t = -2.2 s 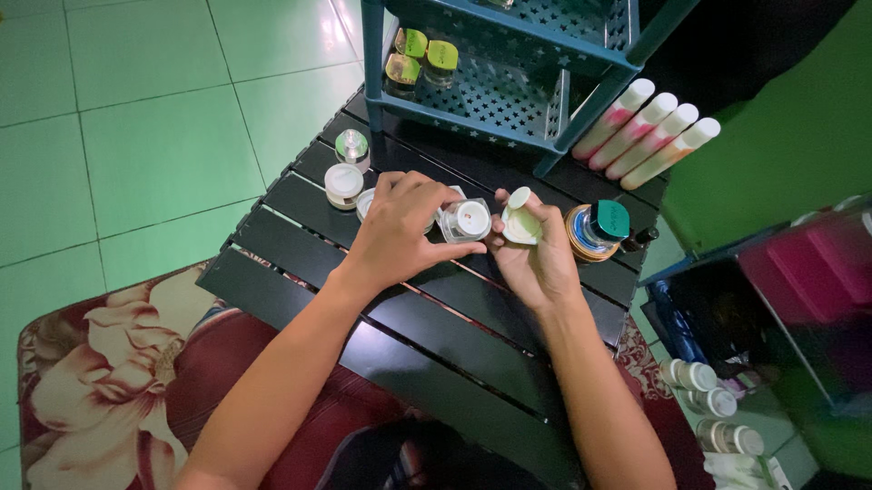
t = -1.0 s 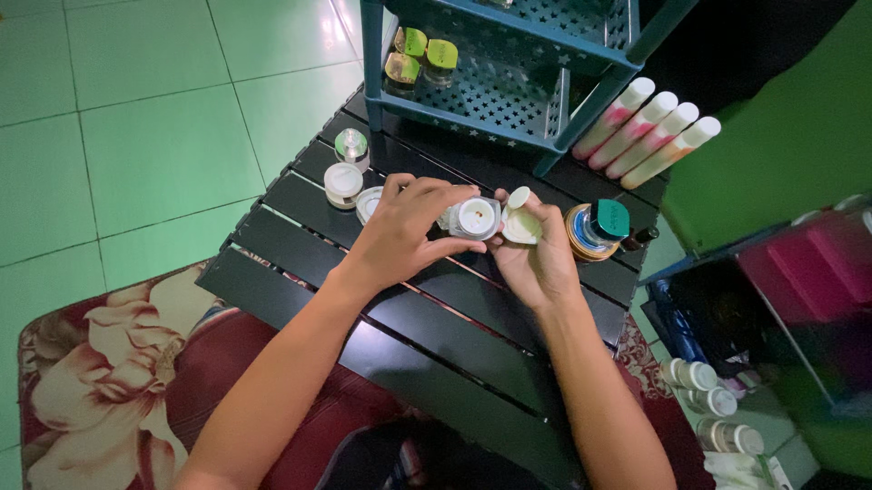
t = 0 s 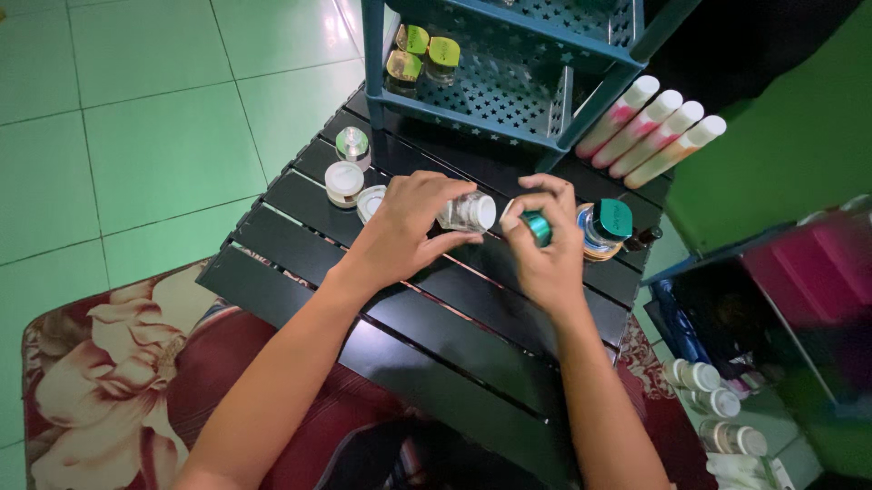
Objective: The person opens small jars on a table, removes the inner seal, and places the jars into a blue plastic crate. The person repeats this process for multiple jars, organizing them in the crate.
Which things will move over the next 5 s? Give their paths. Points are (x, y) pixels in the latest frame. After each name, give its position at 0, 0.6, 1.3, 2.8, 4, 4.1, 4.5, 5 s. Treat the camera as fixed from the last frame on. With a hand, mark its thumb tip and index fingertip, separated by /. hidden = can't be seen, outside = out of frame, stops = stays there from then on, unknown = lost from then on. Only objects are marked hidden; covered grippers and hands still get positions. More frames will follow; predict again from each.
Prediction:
small clear cream jar: (467, 212) (472, 215) (473, 206) (456, 196) (473, 198) (473, 199) (473, 200) (467, 204)
teal jar lid: (535, 229) (519, 233) (533, 224) (516, 222) (496, 199) (494, 200) (494, 202) (487, 207)
white round inner seal: (507, 211) (490, 216) (484, 211) (469, 190) hidden hidden hidden hidden
left hand: (476, 244)/(472, 187) (472, 242)/(483, 184) (469, 234)/(481, 175) (470, 226)/(463, 161) (462, 223)/(471, 160) (462, 221)/(470, 161) (466, 222)/(470, 163) (461, 218)/(461, 174)
right hand: (509, 220)/(515, 214) (493, 225)/(498, 219) (497, 213)/(510, 212) (545, 207)/(512, 192) (483, 230)/(505, 169) (483, 234)/(503, 174) (482, 238)/(506, 180) (475, 242)/(499, 185)

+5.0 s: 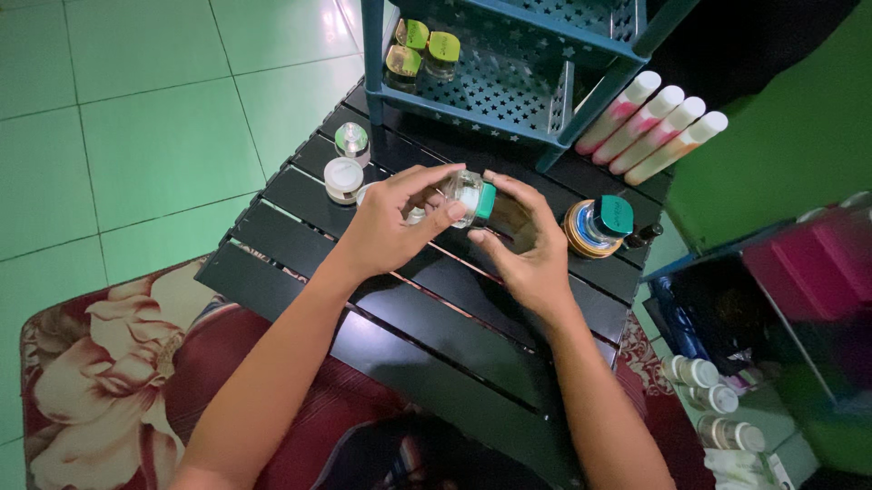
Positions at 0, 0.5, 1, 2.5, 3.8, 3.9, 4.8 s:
small clear cream jar: (465, 199) (460, 206) (467, 208) (462, 202) (461, 212) (459, 212) (479, 182)
teal jar lid: (485, 203) (479, 210) (489, 216) (482, 199) (479, 213) (478, 211) (488, 174)
left hand: (459, 213)/(459, 169) (454, 203)/(451, 201) (463, 234)/(465, 184) (465, 233)/(468, 178) (465, 240)/(477, 179) (464, 241)/(477, 176) (444, 200)/(435, 122)
right hand: (473, 238)/(497, 180) (473, 242)/(489, 196) (483, 238)/(491, 185) (478, 221)/(482, 190) (461, 229)/(485, 197) (464, 225)/(487, 200) (474, 208)/(502, 151)

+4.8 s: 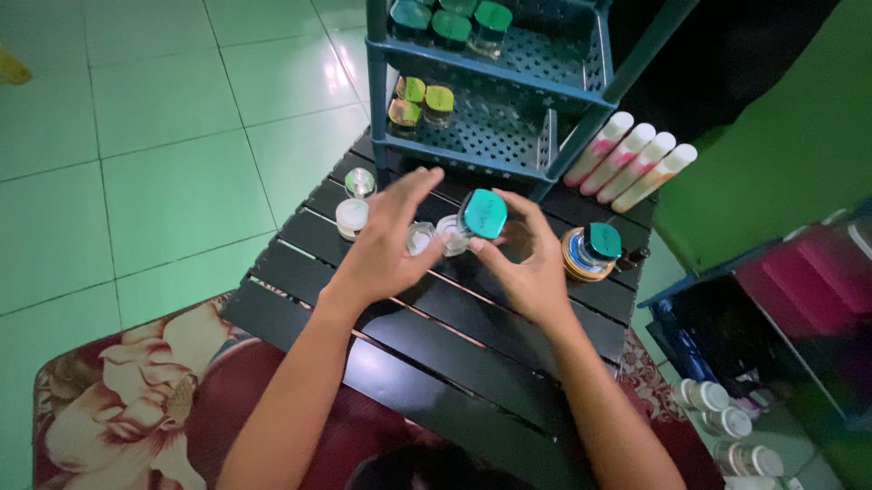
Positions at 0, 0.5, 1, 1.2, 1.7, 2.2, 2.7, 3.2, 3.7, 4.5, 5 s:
small clear cream jar: (476, 220) (518, 98) (507, 54) (502, 62) (492, 60) stops
teal jar lid: (484, 214) (540, 89) (519, 38) (508, 48) (497, 47) stops
left hand: (445, 238)/(436, 170) (429, 193)/(396, 121) (440, 166)/(414, 100) (443, 171)/(424, 110) (444, 172)/(434, 130) (440, 179)/(435, 154) (432, 197)/(416, 203) (424, 197)/(425, 188) (436, 212)/(430, 210) (458, 253)/(474, 203) (461, 260)/(475, 211)
right hand: (472, 244)/(495, 193) (524, 124)/(552, 76) (517, 62)/(534, 35) (508, 76)/(526, 46) (502, 68)/(524, 53) (527, 80)/(558, 57) (473, 226)/(481, 227) (448, 261)/(456, 218) (447, 265)/(461, 214) (459, 242)/(467, 213) (496, 216)/(467, 229)

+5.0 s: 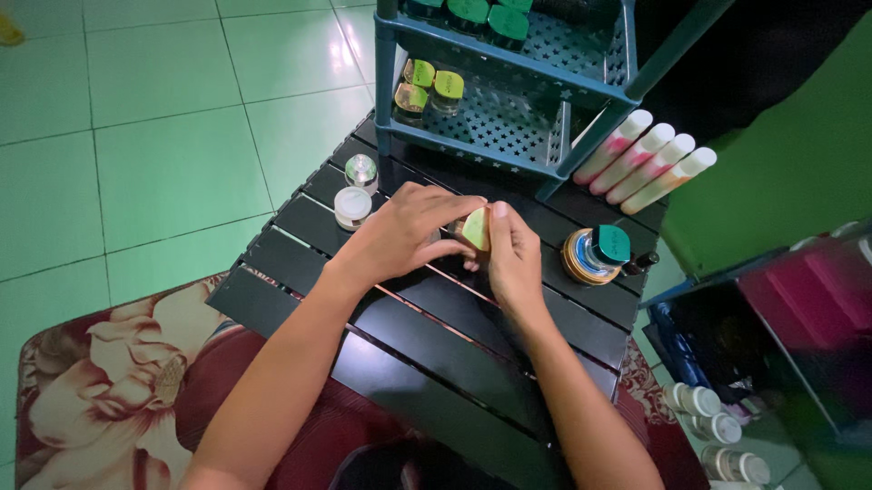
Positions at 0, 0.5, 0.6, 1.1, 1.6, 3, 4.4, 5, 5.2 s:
small clear cream jar: (459, 231) (467, 214) (470, 215) (474, 218) (464, 214) (448, 205) (463, 225) (460, 210) (461, 211)
lime green and gold jar lid: (476, 229) (485, 211) (491, 211) (493, 220) (482, 213) (495, 242) (510, 251) (505, 250) (502, 254)
white round inner seal: hidden hidden hidden hidden hidden (461, 204) (477, 226) (473, 211) (473, 211)
left hand: (462, 251)/(479, 201) (464, 242)/(473, 184) (476, 253)/(476, 188) (476, 250)/(479, 186) (470, 251)/(469, 185) (466, 237)/(446, 180) (461, 252)/(479, 194) (465, 246)/(464, 179) (466, 246)/(464, 179)
right hand: (501, 207)/(469, 219) (467, 218)/(472, 204) (479, 221)/(482, 202) (503, 215)/(484, 210) (480, 230)/(490, 184) (489, 246)/(480, 212) (477, 249)/(483, 201) (476, 230)/(486, 208) (473, 230)/(481, 215)

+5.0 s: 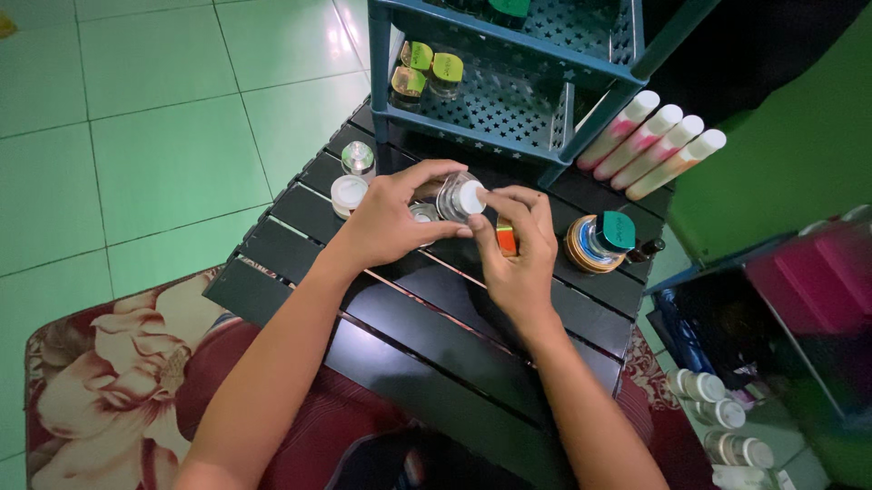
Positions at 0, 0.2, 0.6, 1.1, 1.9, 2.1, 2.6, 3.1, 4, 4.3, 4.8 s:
small clear cream jar: (459, 197) (460, 198) (461, 200) (462, 210) (463, 218) (463, 218) (466, 206) (466, 207) (464, 208) (464, 208) (461, 195)
lime green and gold jar lid: (505, 237) (503, 241) (507, 238) (503, 236) (499, 240) (500, 240) (532, 226) stops
white round inner seal: (473, 197) (473, 198) (474, 201) (476, 211) (476, 221) (477, 221) (529, 195) stops
left hand: (465, 233)/(462, 165) (465, 233)/(462, 164) (463, 237)/(465, 168) (463, 244)/(470, 181) (467, 255)/(475, 190) (467, 255)/(475, 188) (465, 242)/(474, 175) (468, 243)/(467, 180) (467, 249)/(464, 180) (469, 250)/(462, 178) (464, 227)/(461, 169)
right hand: (476, 218)/(485, 194) (473, 218)/(481, 201) (476, 220)/(484, 211) (477, 228)/(488, 215) (478, 237)/(484, 220) (480, 236)/(487, 222) (538, 191)/(522, 187) (543, 197)/(519, 186) (546, 197)/(528, 189) stops

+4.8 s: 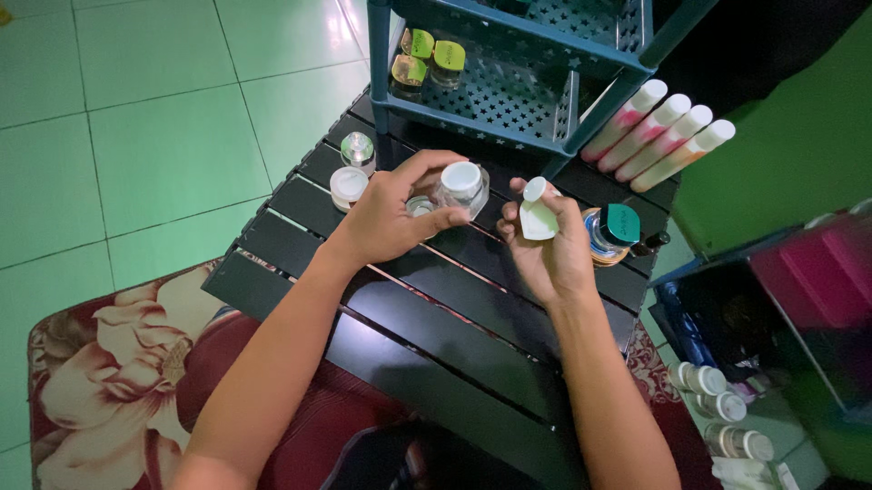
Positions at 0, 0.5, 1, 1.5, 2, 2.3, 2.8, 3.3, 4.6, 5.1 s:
small clear cream jar: (462, 189) (460, 174) (462, 188) (467, 196) (467, 204) (466, 205) (466, 210) (465, 209) (470, 205) (466, 201)
lime green and gold jar lid: (538, 220) (539, 220) (539, 221) (538, 220) (529, 226) (521, 225) (509, 230) (507, 229) (521, 225) (530, 198)
white round inner seal: (535, 189) (535, 189) (535, 189) (534, 189) (523, 193) (496, 203) (485, 211) (481, 209) (482, 202) (479, 197)
left hand: (465, 221)/(462, 163) (465, 214)/(459, 130) (470, 227)/(470, 152) (471, 234)/(470, 159) (472, 238)/(475, 175) (472, 241)/(479, 170) (465, 245)/(482, 175) (465, 241)/(478, 172) (476, 244)/(486, 166) (471, 241)/(477, 155)
right hand: (548, 191)/(533, 185) (549, 190)/(531, 186) (550, 190)/(534, 186) (547, 191)/(531, 184) (536, 199)/(521, 186) (499, 213)/(499, 208) (487, 219)/(490, 212) (483, 216)/(488, 209) (524, 200)/(520, 195) (563, 174)/(522, 165)

